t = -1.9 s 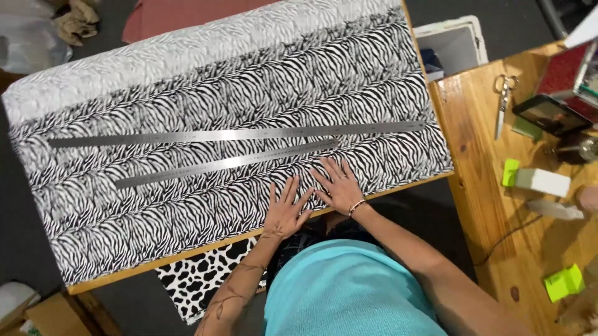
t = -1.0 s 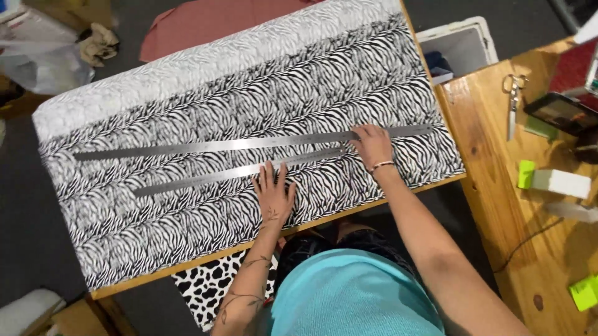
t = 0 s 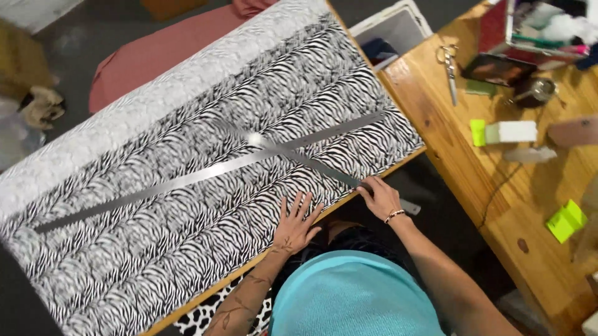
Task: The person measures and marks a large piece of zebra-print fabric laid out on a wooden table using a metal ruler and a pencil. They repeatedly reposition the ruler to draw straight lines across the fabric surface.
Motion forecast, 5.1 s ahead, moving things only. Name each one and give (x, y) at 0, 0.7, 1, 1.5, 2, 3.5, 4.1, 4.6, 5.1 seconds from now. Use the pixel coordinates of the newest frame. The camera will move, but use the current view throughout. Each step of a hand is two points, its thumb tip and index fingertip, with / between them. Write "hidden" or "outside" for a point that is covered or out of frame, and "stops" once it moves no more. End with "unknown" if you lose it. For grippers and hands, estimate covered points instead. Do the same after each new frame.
short steel ruler: (313, 165) (372, 117) (373, 119) (370, 125) (373, 120) (372, 118) stops
long steel ruler: (220, 169) (220, 169) (220, 169) (223, 181) (220, 174) (270, 162) stops
orange pencil with clear cap: hidden hidden hidden hidden hidden outside (592, 244) (495, 204) (440, 164)
left hand: (322, 226)/(325, 203) (368, 172)/(371, 159) (360, 140)/(360, 117) (315, 177)/(308, 151) (308, 168)/(268, 149) (403, 139)/(390, 100) (409, 138)/(391, 101) (402, 136)/(384, 99) (400, 135)/(380, 98)
right hand: (357, 188)/(362, 185) (396, 161)/(397, 151) (398, 161)/(398, 150) (402, 164)/(401, 151) (404, 161)/(403, 148) (513, 189)/(509, 190) (572, 252)/(571, 260) (470, 191)/(472, 191) (417, 163)/(416, 155)

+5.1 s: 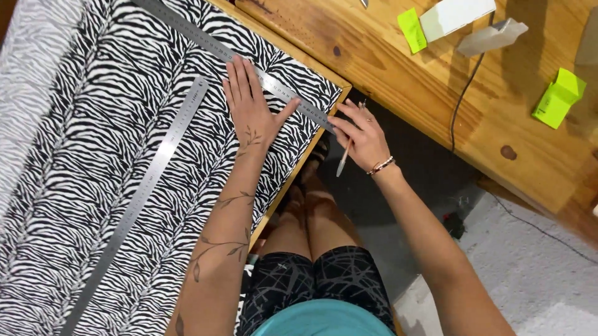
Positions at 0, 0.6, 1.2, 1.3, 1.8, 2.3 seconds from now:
left hand: (302, 98)/(246, 60) (312, 103)/(245, 60) (313, 105)/(247, 60) stops

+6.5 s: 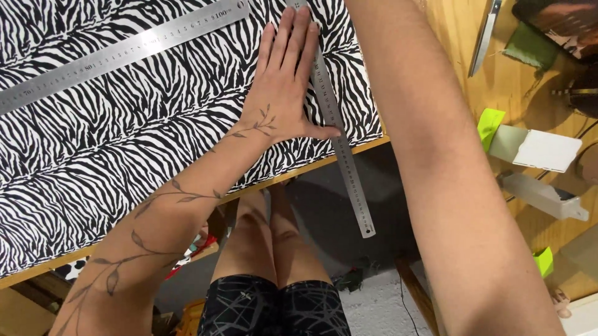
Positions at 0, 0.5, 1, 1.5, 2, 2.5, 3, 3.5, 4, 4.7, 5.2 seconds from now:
short steel ruler: (317, 56) (317, 56) (317, 56) (317, 56) (317, 56) (317, 56) (317, 56) (317, 56) (327, 46) outside outside
long steel ruler: (19, 95) (19, 95) (19, 95) (19, 95) (19, 95) (19, 95) (19, 95) (19, 95) (19, 95) outside (71, 74)
orange pencil with clear cap: hidden hidden outside outside outside outside outside outside (351, 211) (389, 270) (288, 297)
left hand: (353, 137)/(316, 24) (351, 135)/(314, 22) (350, 137)/(313, 20) (330, 121)/(325, 50) (236, 73)/(283, 29) (308, 79)/(311, 45) (258, 80)/(280, 38) (329, 137)/(304, 12) (324, 139)/(278, 43) (244, 104)/(157, 52) (124, 174)/(140, 120)

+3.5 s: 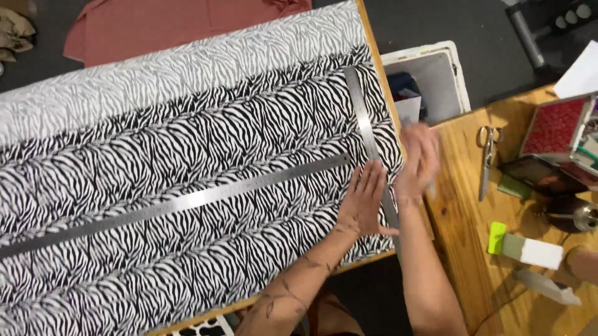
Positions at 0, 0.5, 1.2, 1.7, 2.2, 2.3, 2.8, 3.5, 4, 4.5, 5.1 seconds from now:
short steel ruler: (376, 166) (376, 173) (465, 142) (341, 148) (101, 256) (72, 269) (32, 303) (45, 287) (50, 274) (45, 269) (46, 268)
long steel ruler: (117, 217) (117, 217) (167, 212) (148, 225) stops
orange pencil with clear cap: (425, 173) (407, 295) outside outside outside outside (94, 305) outside outside outside outside
left hand: (396, 238)/(386, 171) (400, 241)/(378, 188) (346, 216)/(303, 186) (297, 259)/(288, 223) outside/(112, 326) outside/(72, 335) outside outside outside outside outside
right hand: (409, 138)/(403, 136) (404, 281)/(411, 260) (452, 318)/(469, 301) (375, 333)/(382, 311) outside outside (68, 303)/(74, 294) outside outside outside outside

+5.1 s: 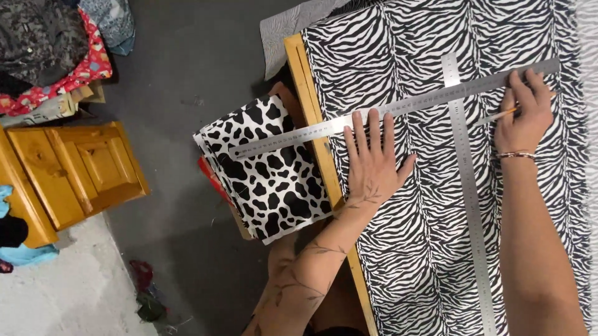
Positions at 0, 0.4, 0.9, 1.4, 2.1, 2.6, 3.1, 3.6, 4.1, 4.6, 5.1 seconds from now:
short steel ruler: (394, 109) (396, 108) (395, 109) (398, 108) (414, 109) (425, 113) (428, 113) (445, 113) (473, 108) stops
orange pencil with clear cap: (512, 110) (510, 111) (511, 111) (513, 109) (516, 110) (506, 112) (505, 113) (517, 109) outside outside outside
left hand: (418, 155)/(389, 113) (418, 154)/(388, 113) (418, 155)/(389, 112) (419, 155)/(390, 112) (431, 158)/(400, 115) (433, 164)/(425, 113) (438, 163)/(426, 113) (484, 98)/(577, 69) (472, 93)/(563, 73) (485, 101)/(576, 66) (485, 100)/(572, 65)
right hand: (512, 88)/(514, 73) (512, 89)/(513, 76) (511, 89)/(512, 75) (513, 89)/(514, 74) (518, 90)/(515, 77) (515, 95)/(520, 76) (516, 94)/(529, 73) (527, 99)/(537, 79) outside outside outside/(593, 73)

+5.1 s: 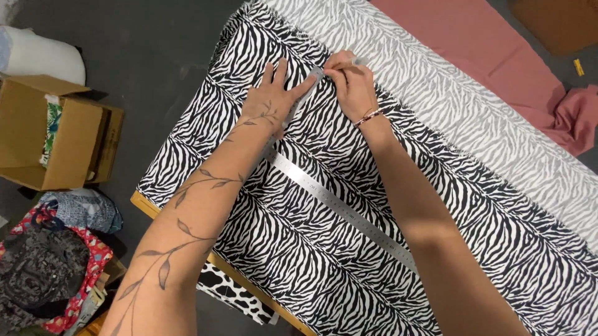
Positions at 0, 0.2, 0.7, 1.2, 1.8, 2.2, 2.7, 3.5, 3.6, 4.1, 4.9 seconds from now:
short steel ruler: (256, 164) (256, 164) (256, 164) (256, 164) (234, 218) (252, 244) (256, 243) stops
long steel ruler: (409, 261) (409, 261) (409, 261) (409, 261) (435, 280) (445, 281) (465, 278) (491, 208) (494, 210) (497, 212) (471, 198)
orange pencil with clear cap: (343, 66) (343, 64) (345, 66) (362, 60) (430, 252) (522, 313) outside outside outside outside outside
left hand: (279, 139)/(313, 73) (280, 140)/(314, 73) (279, 139)/(314, 73) (280, 138)/(315, 73) (265, 248)/(248, 217) (290, 276)/(288, 247) (351, 199)/(314, 164) (366, 117)/(340, 89) (366, 117)/(340, 89) (369, 119)/(343, 90) (374, 119)/(355, 99)
right hand: (329, 65)/(325, 72) (330, 65)/(325, 71) (329, 64)/(326, 69) (340, 58)/(337, 63) (411, 255)/(425, 239) (464, 291)/(530, 314) (531, 328)/outside (572, 284)/(582, 298) (574, 290)/(587, 300) (586, 334)/(593, 315) outside

